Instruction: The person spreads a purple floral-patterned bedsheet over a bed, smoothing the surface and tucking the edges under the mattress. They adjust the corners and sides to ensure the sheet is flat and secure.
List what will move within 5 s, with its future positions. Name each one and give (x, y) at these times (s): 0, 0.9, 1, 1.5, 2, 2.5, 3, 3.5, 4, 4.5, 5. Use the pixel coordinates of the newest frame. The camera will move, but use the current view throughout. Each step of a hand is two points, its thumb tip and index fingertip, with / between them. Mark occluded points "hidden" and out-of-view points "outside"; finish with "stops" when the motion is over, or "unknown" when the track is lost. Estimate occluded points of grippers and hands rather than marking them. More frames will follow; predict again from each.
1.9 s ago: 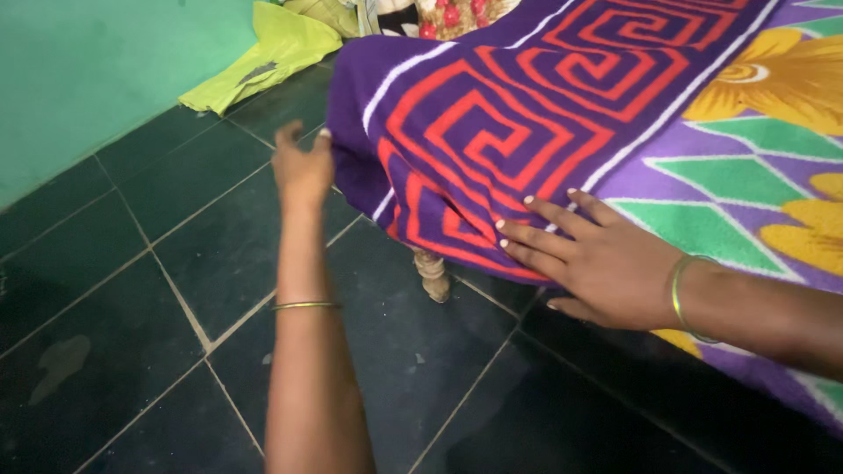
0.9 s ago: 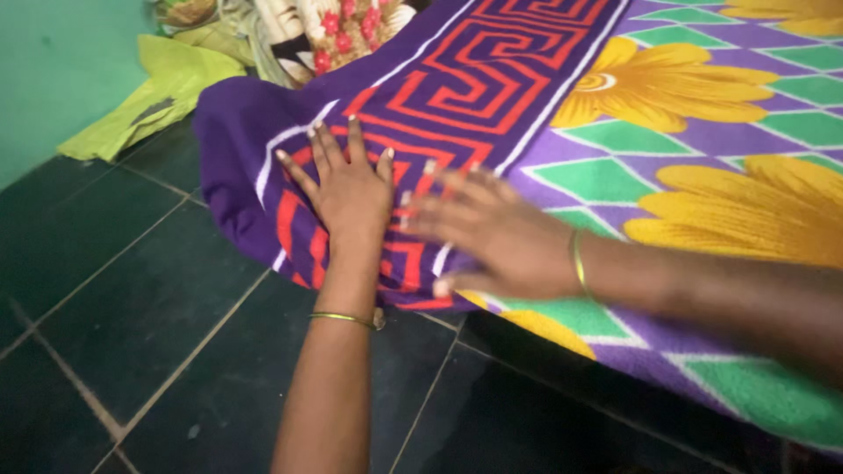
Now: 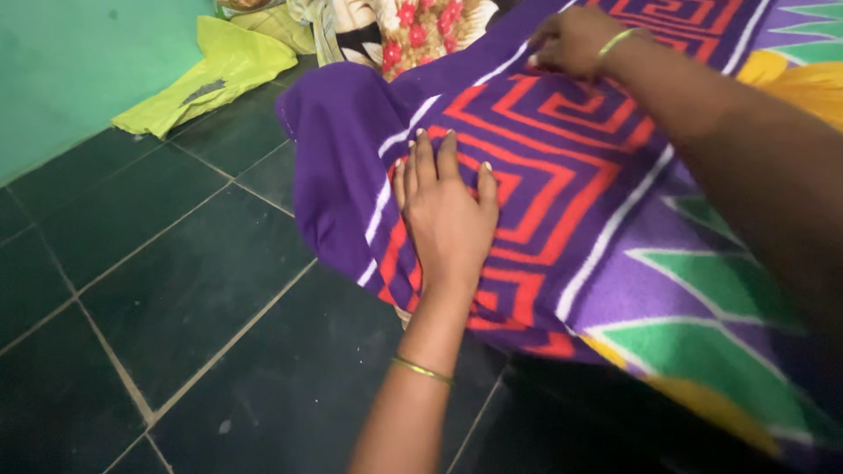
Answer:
purple floral-patterned bedsheet: (665, 200) (675, 201) (672, 202) (717, 165) (768, 179) (725, 172) (723, 177) (714, 172) (714, 172) (702, 165) (714, 167)
left hand: (485, 167)/(445, 134) (486, 165)/(446, 131) (479, 165)/(444, 132) (478, 160)/(444, 135) (417, 158)/(412, 154) (360, 228)/(356, 234) (383, 248)/(372, 256) (383, 267)/(368, 268) (434, 213)/(441, 209) (412, 164)/(427, 156) (315, 150)/(324, 147)
right hand: (535, 65)/(538, 46) (483, 73)/(485, 35) (470, 85)/(475, 47) (551, 284)/(506, 247) (567, 292)/(534, 259) (550, 290)/(531, 256) (442, 268)/(466, 209) (446, 247)/(460, 234) (468, 157)/(497, 178) (446, 233)/(474, 232) (449, 260)/(453, 245)

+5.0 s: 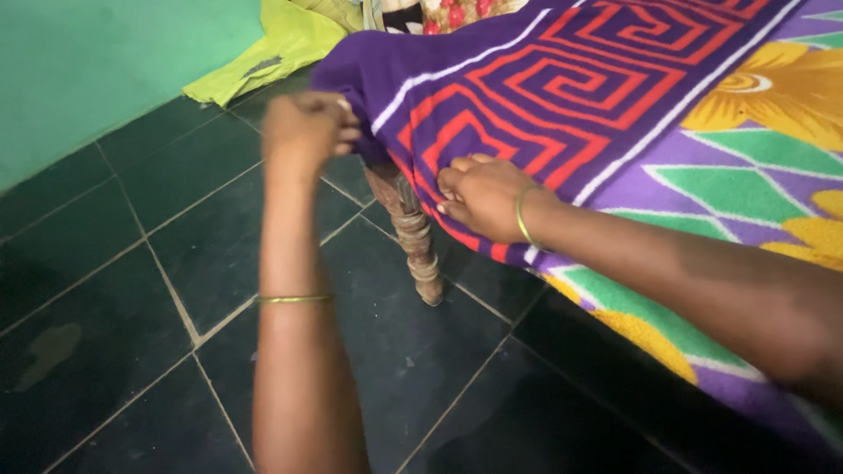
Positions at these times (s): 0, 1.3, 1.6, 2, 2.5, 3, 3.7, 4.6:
left hand: (338, 106)/(346, 104) (465, 145)/(432, 100) (461, 143)/(431, 97) (460, 143)/(433, 99) (461, 143)/(434, 98) (484, 134)/(462, 97) (618, 167)/(613, 135) (532, 136)/(520, 104)
right hand: (443, 208)/(448, 196) (457, 269)/(441, 241) (518, 106)/(517, 79) (483, 191)/(483, 126) (560, 391)/(501, 309) (696, 199)/(681, 136) (686, 420)/(613, 314) (700, 245)/(656, 189)

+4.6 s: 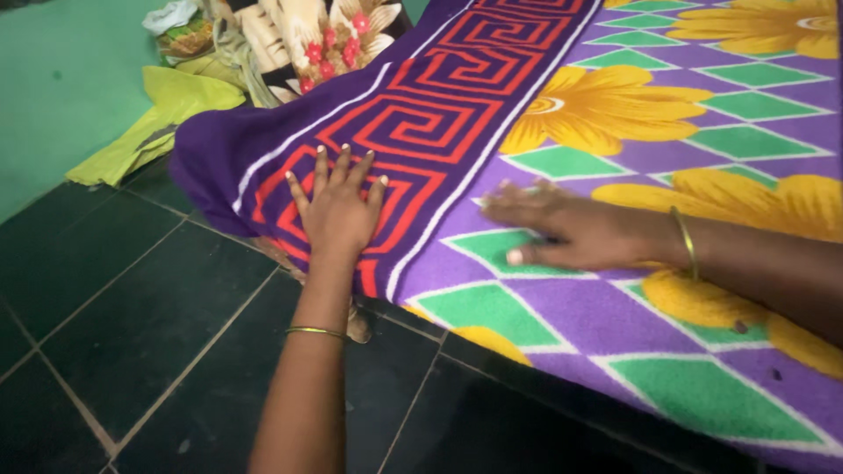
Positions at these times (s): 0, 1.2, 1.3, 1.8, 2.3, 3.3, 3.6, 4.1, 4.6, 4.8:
left hand: (382, 180)/(369, 154) (385, 180)/(371, 154) (383, 180)/(369, 155) (383, 180)/(370, 156) (383, 178)/(369, 154) (383, 180)/(369, 155) (382, 179)/(370, 155) (342, 185)/(325, 156) (340, 182)/(318, 151) (334, 184)/(313, 153)
right hand: (512, 253)/(482, 209) (519, 107)/(519, 106) (518, 93)/(521, 90) (495, 126)/(499, 122) (426, 123)/(428, 138) (503, 107)/(504, 109) (478, 90)/(476, 102) (383, 262)/(371, 258) (391, 258)/(375, 207) (385, 353)/(341, 312)

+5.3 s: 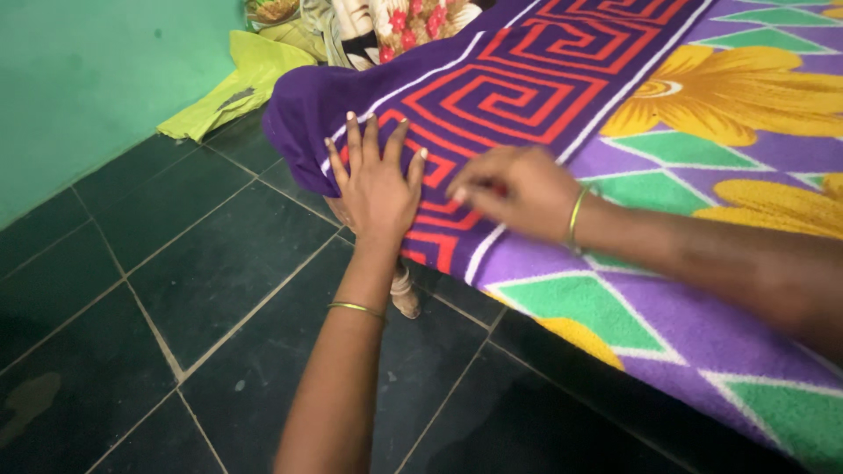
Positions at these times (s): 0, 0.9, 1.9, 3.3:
left hand: (424, 154)/(403, 121) (470, 174)/(470, 170) (425, 142)/(441, 144) (377, 158)/(358, 124)
right hand: (468, 197)/(462, 196) (483, 178)/(483, 165) (479, 171)/(473, 173) (442, 280)/(412, 222)

